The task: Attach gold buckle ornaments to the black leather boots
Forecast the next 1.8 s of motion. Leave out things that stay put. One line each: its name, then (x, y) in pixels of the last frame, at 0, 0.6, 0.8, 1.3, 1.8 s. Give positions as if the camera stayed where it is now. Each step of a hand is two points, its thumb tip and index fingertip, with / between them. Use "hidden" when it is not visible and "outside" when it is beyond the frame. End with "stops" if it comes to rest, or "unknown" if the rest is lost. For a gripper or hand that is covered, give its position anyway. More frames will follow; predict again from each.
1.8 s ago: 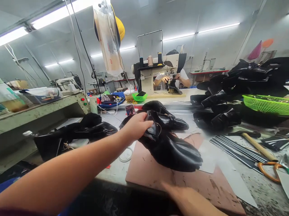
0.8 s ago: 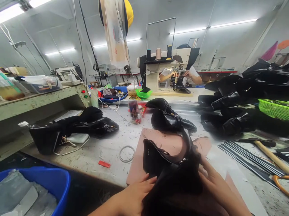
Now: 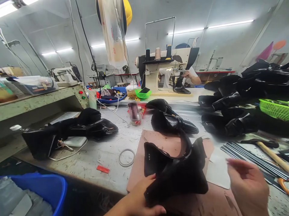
black leather boot upper with gold buckle: (177, 170) (176, 171) (173, 167) stops
left hand: (166, 214)/(171, 190) (148, 183)/(154, 177) (145, 177)/(152, 173) (145, 171)/(149, 166) (144, 170)/(148, 165)
right hand: (216, 163)/(216, 158) (183, 179)/(176, 176) (181, 172)/(178, 177) (187, 182)/(183, 182) (206, 188)/(202, 190)

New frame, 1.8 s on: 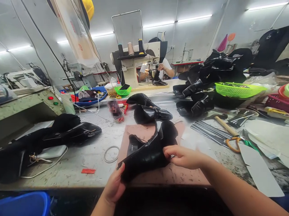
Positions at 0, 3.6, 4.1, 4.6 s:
black leather boot upper with gold buckle: (148, 152) hidden (140, 140) (138, 142)

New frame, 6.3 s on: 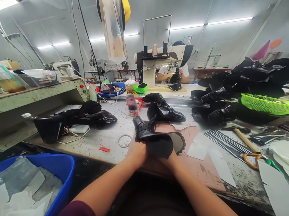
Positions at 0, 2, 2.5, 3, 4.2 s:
black leather boot upper with gold buckle: (154, 138) (150, 136) (150, 136) (152, 136) (156, 132)

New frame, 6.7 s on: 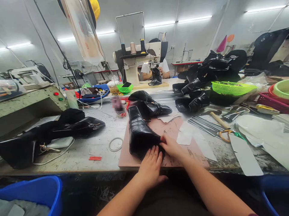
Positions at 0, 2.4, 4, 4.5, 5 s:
black leather boot upper with gold buckle: (141, 134) (149, 131) (140, 133) (145, 128) (144, 128)
left hand: (168, 179)/(161, 152) (165, 167)/(156, 145) (162, 168)/(158, 141) (148, 144)/(149, 141) unknown

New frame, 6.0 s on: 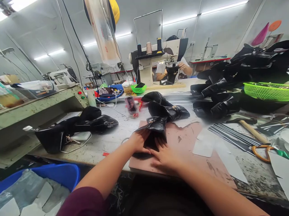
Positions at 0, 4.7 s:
left hand: (149, 151)/(150, 132) (154, 160)/(149, 146)
right hand: (150, 162)/(147, 147) (149, 142)/(147, 139)

